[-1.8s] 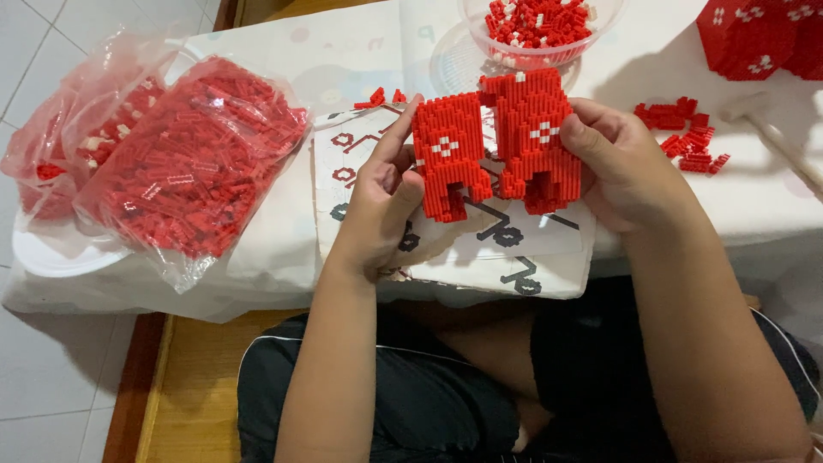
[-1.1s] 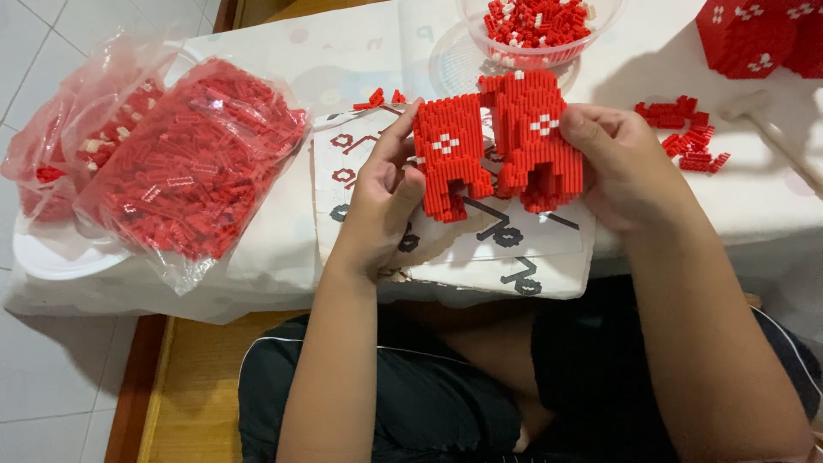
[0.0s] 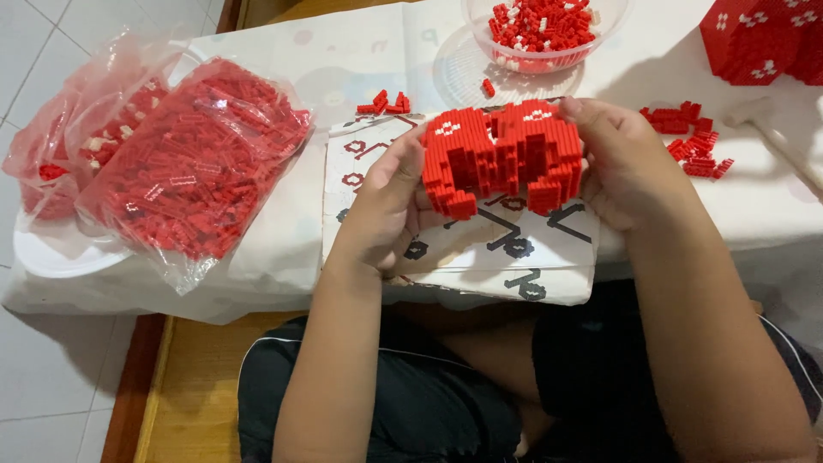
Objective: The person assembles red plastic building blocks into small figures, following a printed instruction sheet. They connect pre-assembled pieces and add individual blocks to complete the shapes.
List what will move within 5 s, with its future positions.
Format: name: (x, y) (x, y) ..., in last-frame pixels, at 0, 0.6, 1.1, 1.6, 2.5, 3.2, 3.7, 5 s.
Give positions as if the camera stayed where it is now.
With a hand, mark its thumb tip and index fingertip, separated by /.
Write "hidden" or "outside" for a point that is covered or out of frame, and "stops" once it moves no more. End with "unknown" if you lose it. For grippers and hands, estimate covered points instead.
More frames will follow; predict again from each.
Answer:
left hand: (415, 142)/(445, 122) (432, 197)/(428, 96) (437, 214)/(420, 101) (430, 205)/(415, 101) (426, 204)/(413, 102) (427, 202)/(414, 103) (439, 204)/(424, 107) (441, 202)/(422, 107)
right hand: (563, 101)/(547, 131) (571, 132)/(549, 85) (584, 136)/(557, 86) (583, 142)/(560, 77) (573, 140)/(553, 78) (574, 135)/(553, 80) (578, 131)/(556, 71) (579, 132)/(560, 75)

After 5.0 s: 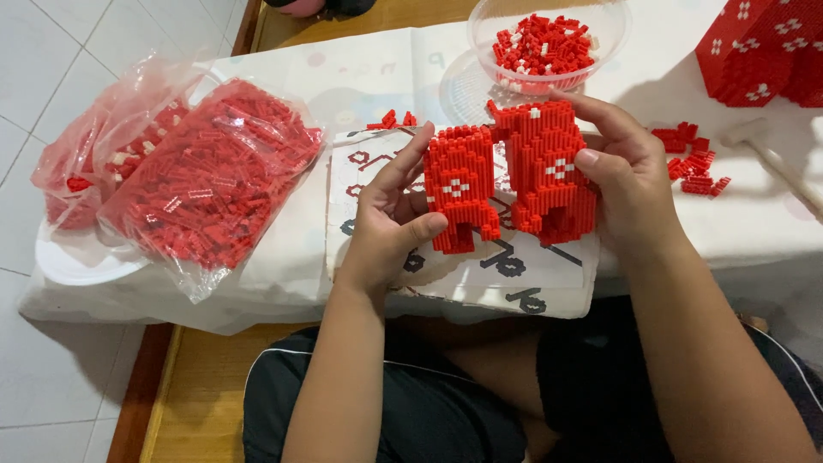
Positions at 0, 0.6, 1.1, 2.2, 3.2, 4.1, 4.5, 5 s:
smaller red block assembly with white flower: (462, 186) (461, 186) (463, 186) (461, 184) (462, 185) (462, 182) (462, 182) (435, 153)
larger red block assembly with white flower: (548, 171) (545, 172) (548, 172) (543, 172) (540, 172) (536, 170) (539, 162) (555, 104)
left hand: (446, 220)/(429, 130) (445, 216)/(428, 130) (446, 217)/(428, 132) (428, 215)/(429, 128) (429, 187)/(429, 128) (429, 183)/(427, 126) (433, 182)/(430, 126) (420, 168)/(397, 108)
right hand: (578, 155)/(559, 100) (578, 158)/(555, 101) (580, 153)/(557, 104) (571, 151)/(551, 103) (568, 150)/(551, 106) (566, 147)/(551, 102) (570, 147)/(561, 87) (560, 128)/(576, 71)

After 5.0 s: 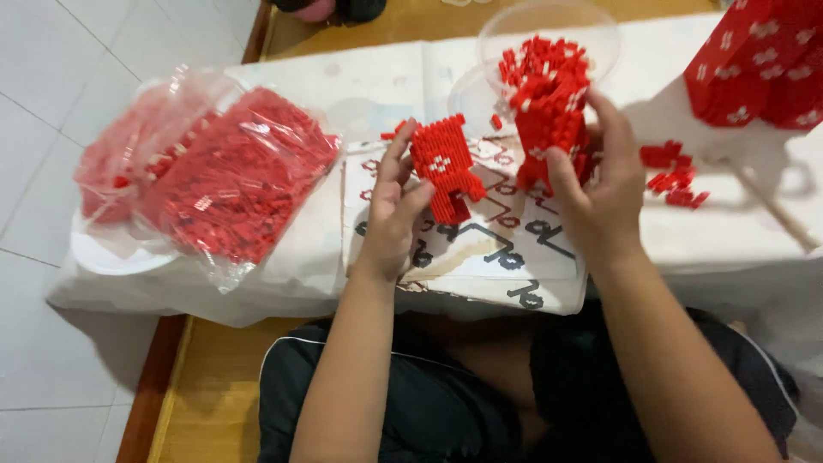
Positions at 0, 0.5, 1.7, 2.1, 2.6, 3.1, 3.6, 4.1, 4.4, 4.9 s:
smaller red block assembly with white flower: (445, 167) (445, 158) (453, 173) (469, 179) (478, 198) (498, 216) (514, 232) (496, 212) (502, 222) (515, 236)
larger red block assembly with white flower: (553, 135) (520, 132) (513, 117) stops
left hand: (432, 181)/(411, 125) (474, 217)/(413, 124) (485, 237)/(458, 149) (486, 252)/(424, 102) (493, 285)/(466, 196) (505, 313)/(482, 206) (485, 338)/(482, 208) (491, 236)/(480, 170) (503, 246)/(489, 187) (521, 288)/(495, 195)
right hand: (558, 148)/(574, 98) (514, 137)/(536, 106) (465, 203)/(456, 163) (479, 201)/(485, 178) (533, 295)/(530, 110) (558, 291)/(540, 144) (553, 325)/(538, 159) (558, 221)/(515, 166) (533, 224)/(514, 177) (548, 248)/(514, 173)

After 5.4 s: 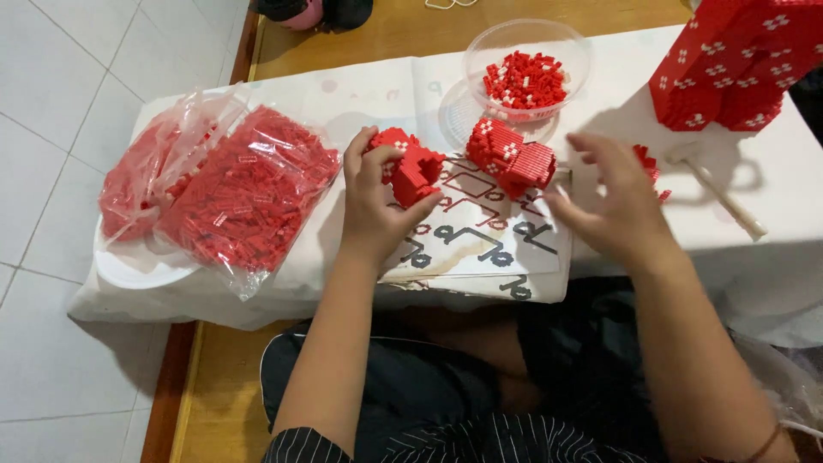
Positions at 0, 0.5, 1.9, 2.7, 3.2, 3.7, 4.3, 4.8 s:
smaller red block assembly with white flower: (409, 167) (423, 178) (418, 172) stops
larger red block assembly with white flower: (509, 157) (516, 160) (623, 253) (558, 195) (539, 198) (545, 227) (560, 326) outside
left hand: (439, 198)/(402, 155) (459, 210)/(414, 140) (539, 352)/(509, 164) (529, 187)/(509, 130) (462, 157)/(535, 159) (445, 165)/(537, 167) (435, 206)/(544, 198) (464, 294)/(541, 264)
right hand: (549, 197)/(566, 141) (512, 194)/(536, 147) (567, 352)/(629, 156) (527, 264)/(566, 147) (512, 237)/(530, 209) (513, 268)/(534, 228) (553, 334)/(562, 286) outside/(658, 342)

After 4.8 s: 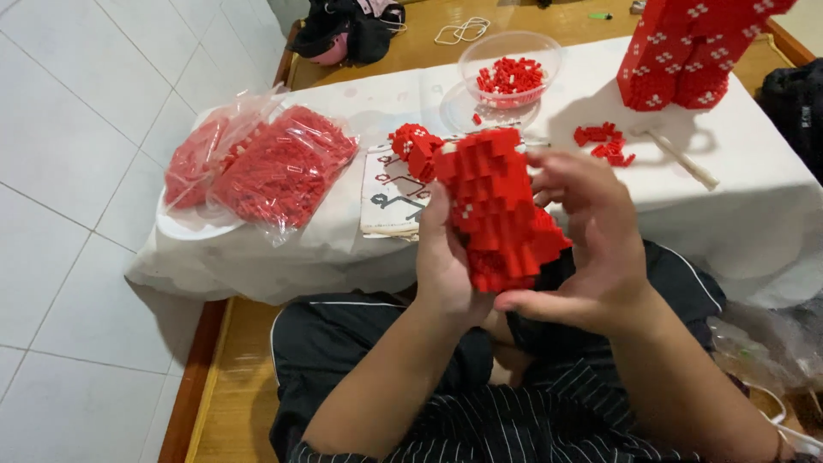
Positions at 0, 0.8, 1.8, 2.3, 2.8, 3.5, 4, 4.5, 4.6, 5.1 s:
larger red block assembly with white flower: (495, 211) (497, 340) (523, 352) (543, 354) (542, 374) (524, 346) (529, 347) (496, 203) (510, 204) (546, 143)
left hand: (437, 182)/(495, 166) (460, 363)/(443, 236) (430, 454)/(427, 259) (517, 399)/(489, 300) (517, 400)/(480, 327) (494, 372)/(458, 304) (501, 368)/(473, 296) (493, 207)/(453, 129) (497, 184)/(468, 121) (435, 150)/(398, 130)
right hand: (500, 306)/(551, 166) (603, 365)/(580, 304) (681, 450)/(564, 265) (629, 403)/(588, 262) outside/(579, 263) outside/(610, 257) (804, 426)/(561, 240) (533, 219)/(495, 171) (524, 216)/(498, 182) (552, 144)/(531, 134)

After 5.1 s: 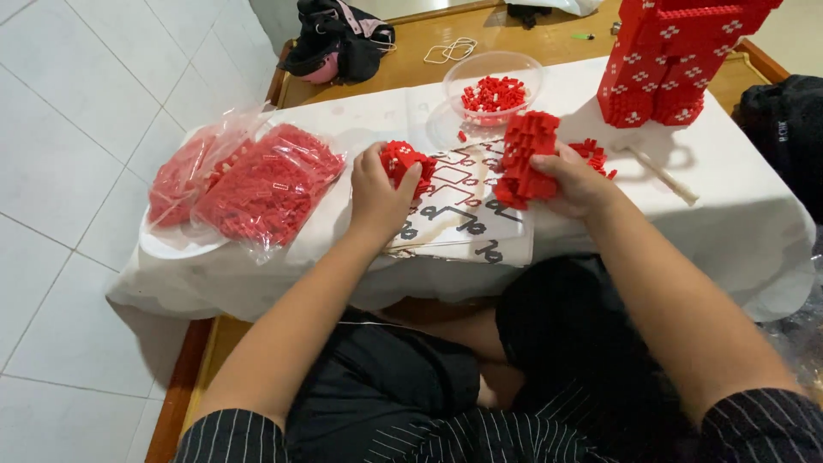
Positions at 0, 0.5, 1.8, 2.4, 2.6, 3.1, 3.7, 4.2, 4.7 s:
smaller red block assembly with white flower: (408, 167) (416, 167) (389, 162) (377, 150) (382, 108) (458, 85) (466, 107) (459, 72) (466, 73)
larger red block assembly with white flower: (527, 159) (518, 161) (543, 149) (537, 148) (533, 147) (533, 135) (533, 168) (542, 138) (540, 140)
left hand: (419, 167)/(384, 148) (430, 178)/(389, 142) (395, 173)/(381, 134) (369, 162)/(365, 139) (368, 124)/(364, 98) (444, 132)/(445, 101) (457, 196)/(469, 145) (452, 123)/(474, 136) (468, 138)/(478, 135)
right hand: (533, 161)/(513, 151) (545, 138)/(513, 147) (571, 111)/(528, 135) (569, 108)/(527, 135) (562, 114)/(523, 134) (577, 102)/(516, 134) (555, 177)/(527, 154) (576, 112)/(523, 132) (566, 124)/(523, 138)

